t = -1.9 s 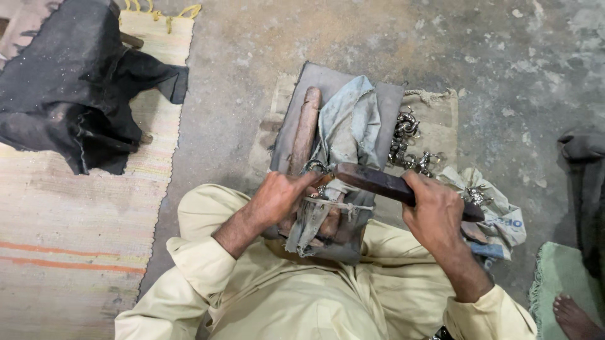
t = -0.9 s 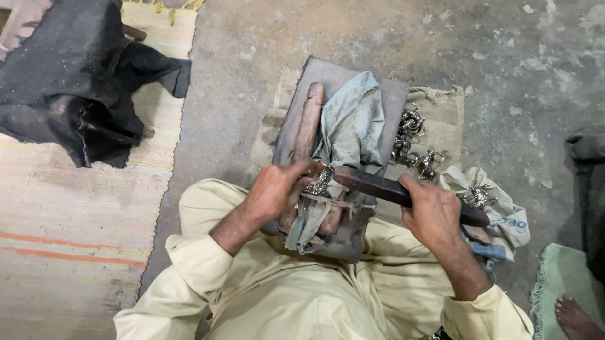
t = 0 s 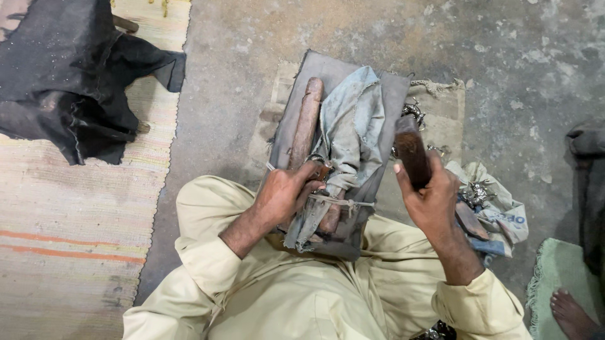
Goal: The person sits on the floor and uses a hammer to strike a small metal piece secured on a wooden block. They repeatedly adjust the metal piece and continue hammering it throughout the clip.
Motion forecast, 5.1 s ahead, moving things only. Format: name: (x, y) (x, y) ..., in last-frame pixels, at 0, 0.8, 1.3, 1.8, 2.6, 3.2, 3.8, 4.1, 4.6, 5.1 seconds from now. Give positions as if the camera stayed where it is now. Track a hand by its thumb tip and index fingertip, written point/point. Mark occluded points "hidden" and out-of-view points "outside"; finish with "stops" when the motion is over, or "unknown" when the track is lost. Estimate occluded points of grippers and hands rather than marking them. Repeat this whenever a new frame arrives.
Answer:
dark wooden mallet bar: (412, 156) (408, 178) (408, 175) (404, 176) (401, 178) (361, 269) stops
small brown chisel: (321, 173) (326, 177) (329, 176) (328, 174) (330, 170) (251, 165) (263, 210) (265, 210) (295, 226) (276, 168)
shiny metal deer figurine: (317, 170) (317, 170) (317, 170) (317, 170) (317, 170) (317, 170) (299, 181) (321, 182) (326, 183) (327, 182)
grey holding strap: (333, 200) (333, 200) (333, 200) (333, 200) (333, 200) (311, 189) (299, 208) (296, 207) (311, 213) (304, 181)
left hand: (322, 186)/(318, 171) (310, 193)/(322, 173) (307, 190)/(322, 171) (310, 189)/(323, 169) (306, 185)/(327, 166) (262, 174)/(263, 164) (277, 219)/(262, 207) (275, 219)/(268, 210) (290, 228)/(294, 216) (286, 181)/(282, 162)
right hand: (398, 170)/(415, 164) (402, 187)/(410, 171) (400, 188)/(412, 177) (400, 188)/(411, 174) (396, 192)/(406, 173) (388, 244)/(391, 235) (305, 170)/(307, 152) (334, 179)/(327, 166) (336, 192)/(339, 176) (327, 197)/(344, 168)

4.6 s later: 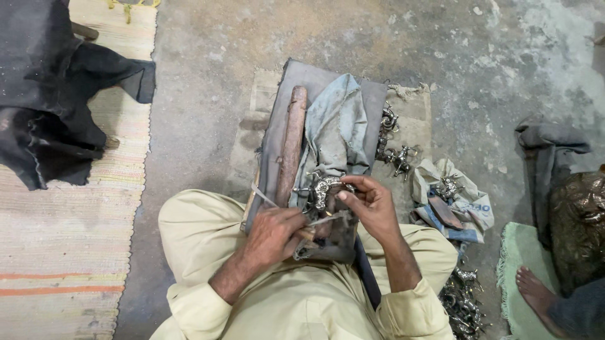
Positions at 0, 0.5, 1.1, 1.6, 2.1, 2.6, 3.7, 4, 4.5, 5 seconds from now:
dark wooden mallet bar: (367, 276) (367, 276) (369, 276) (370, 276) (396, 254) (407, 230) (413, 220) (410, 220) (419, 228) (408, 235)
small brown chisel: (304, 234) (280, 178) (251, 162) (267, 172) (315, 183) (348, 202) (340, 212) (337, 212) hidden hidden
grey holding strap: (321, 220) (311, 189) (301, 189) (301, 195) stops
left hand: (299, 237)/(303, 224) (292, 190)/(286, 171) (249, 172)/(254, 160) (280, 187)/(277, 171) (324, 200)/(321, 189) (344, 217)/(347, 198) (318, 225)/(336, 212) (313, 223)/(329, 211) (309, 225)/(322, 211) (302, 225)/(311, 218)
right hand: (340, 196)/(341, 181) (332, 203)/(345, 173) (317, 216)/(346, 174) (359, 263)/(369, 238) (390, 251)/(381, 245) (390, 243)/(397, 233) (419, 224)/(422, 208) (419, 229)/(420, 206) (417, 230)/(405, 212) (402, 226)/(386, 216)

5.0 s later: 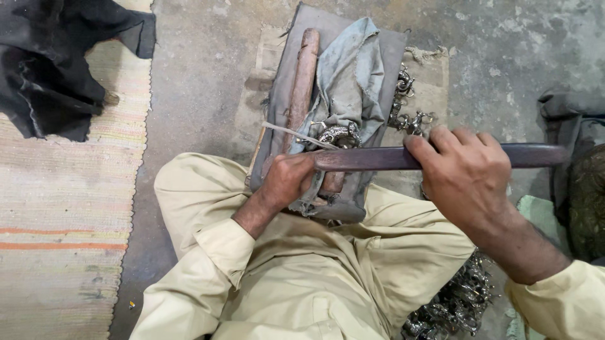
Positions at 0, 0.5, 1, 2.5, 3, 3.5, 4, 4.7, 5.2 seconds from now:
dark wooden mallet bar: (439, 158) (438, 157) (439, 162) (431, 147) (433, 143) (433, 139) (430, 148) (438, 161) (357, 247)
small brown chisel: hidden hidden hidden (326, 144) (325, 146) (327, 146) hidden hidden (270, 131)
left hand: (312, 166)/(322, 156) (312, 165)/(317, 158) (309, 170)/(317, 156) (327, 159)/(321, 145) (316, 159)/(323, 142) (314, 161)/(322, 142) (310, 161)/(322, 146) (305, 164)/(319, 155) (266, 138)/(274, 125)
right hand: (430, 154)/(413, 140) (428, 155)/(414, 144) (423, 157)/(410, 148) (416, 151)/(428, 128) (421, 154)/(419, 127) (418, 145)/(418, 123) (418, 155)/(415, 132) (425, 164)/(417, 146) (395, 205)/(403, 197)

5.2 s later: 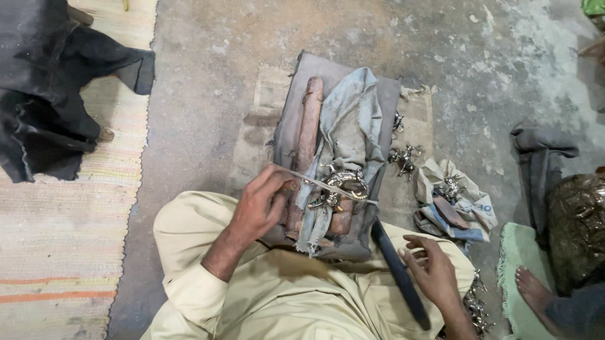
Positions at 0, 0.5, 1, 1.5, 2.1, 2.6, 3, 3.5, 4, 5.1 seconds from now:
dark wooden mallet bar: (400, 274) (400, 274) (400, 274) (400, 274) (400, 274) (400, 274) (400, 274) (400, 274) (400, 231) (395, 99)
small brown chisel: (286, 187) (305, 201) (310, 201) (305, 195) (300, 188) (304, 182) (297, 163) (271, 145) (301, 143) (307, 155)
shiny metal deer figurine: (340, 185) (332, 180) (327, 177) (330, 168) stops
grey holding strap: (323, 185) (332, 194) (332, 202) (329, 211) (324, 204) (331, 193) (332, 184) (336, 187) stops
left hand: (282, 194)/(291, 182) (311, 202)/(307, 195) (317, 209)/(316, 193) (309, 218)/(305, 202) (311, 203)/(304, 173) (317, 195)/(305, 178) (308, 180)/(296, 160) (286, 156)/(280, 142) (312, 159)/(310, 144) (307, 168)/(306, 145)
right hand: (402, 251)/(408, 241) (350, 172)/(354, 177) (327, 225)/(358, 175) (342, 217)/(350, 200) (340, 212)/(350, 191) (345, 205)/(357, 185) (348, 194)/(359, 183) (385, 225)/(384, 216) (396, 222)/(388, 231) (402, 117)/(400, 82)

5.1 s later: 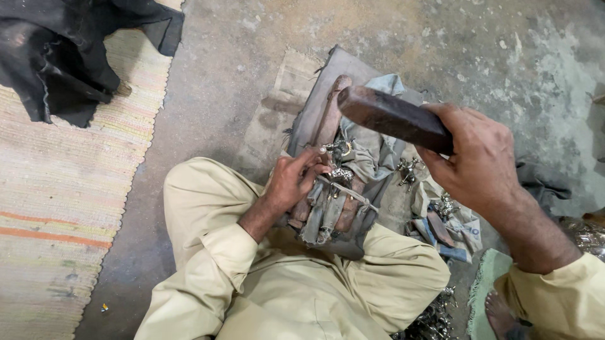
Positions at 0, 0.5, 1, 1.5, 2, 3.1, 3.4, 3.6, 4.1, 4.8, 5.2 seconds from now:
dark wooden mallet bar: (421, 127) (441, 139) (431, 141) (425, 143) (429, 153) (446, 169) (422, 182) (436, 179) (450, 179) (449, 177) (452, 188)
small brown chisel: (322, 154) (318, 158) (322, 153) (323, 159) hidden hidden hidden hidden hidden hidden (348, 183)
left hand: (319, 166)/(323, 145) (323, 166)/(325, 151) (319, 166)/(323, 152) (321, 169)/(324, 157) (320, 173)/(327, 164) (328, 177)/(328, 165) (342, 180)/(341, 171) (341, 186)/(342, 175) (348, 186)/(348, 176) (347, 182)/(346, 170) (338, 185)/(344, 170)
right hand: (420, 142)/(426, 110) (427, 144)/(415, 125) (426, 146)/(416, 128) (424, 152)/(415, 132) (426, 162)/(418, 138) (437, 177)/(426, 156) (421, 194)/(424, 175) (438, 189)/(441, 167) (455, 186)/(455, 167) (445, 186)/(444, 162) (460, 186)/(451, 170)

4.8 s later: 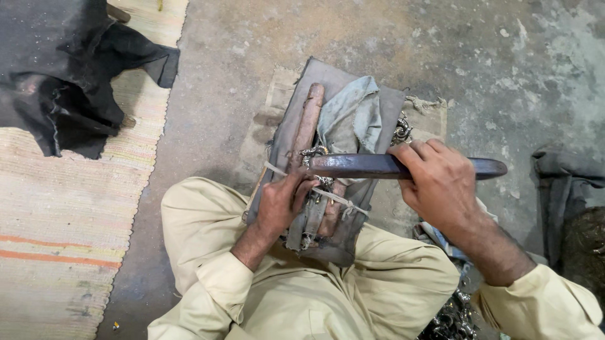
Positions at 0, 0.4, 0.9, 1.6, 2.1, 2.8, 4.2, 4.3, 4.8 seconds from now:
dark wooden mallet bar: (406, 167) (408, 178) (391, 163) (407, 145) (404, 157) (422, 188) (438, 183) (432, 179) (423, 170)
small brown chisel: hidden (316, 184) (301, 152) (300, 157) (315, 164) (337, 174) hidden hidden (331, 162)
left hand: (311, 184)/(308, 171) (308, 188)/(309, 172) (306, 168)/(301, 152) (308, 171)/(303, 156) (308, 178)/(302, 162) (332, 187)/(335, 173) (337, 188)/(335, 176) (337, 187)/(332, 175) (333, 179)/(327, 161)
right hand: (404, 178)/(396, 152) (414, 175)/(400, 158) (389, 181)/(399, 169) (398, 153)/(384, 127) (396, 166)/(385, 143) (413, 192)/(418, 172) (430, 187)/(424, 165) (429, 188)/(425, 165) (419, 178)/(422, 153)

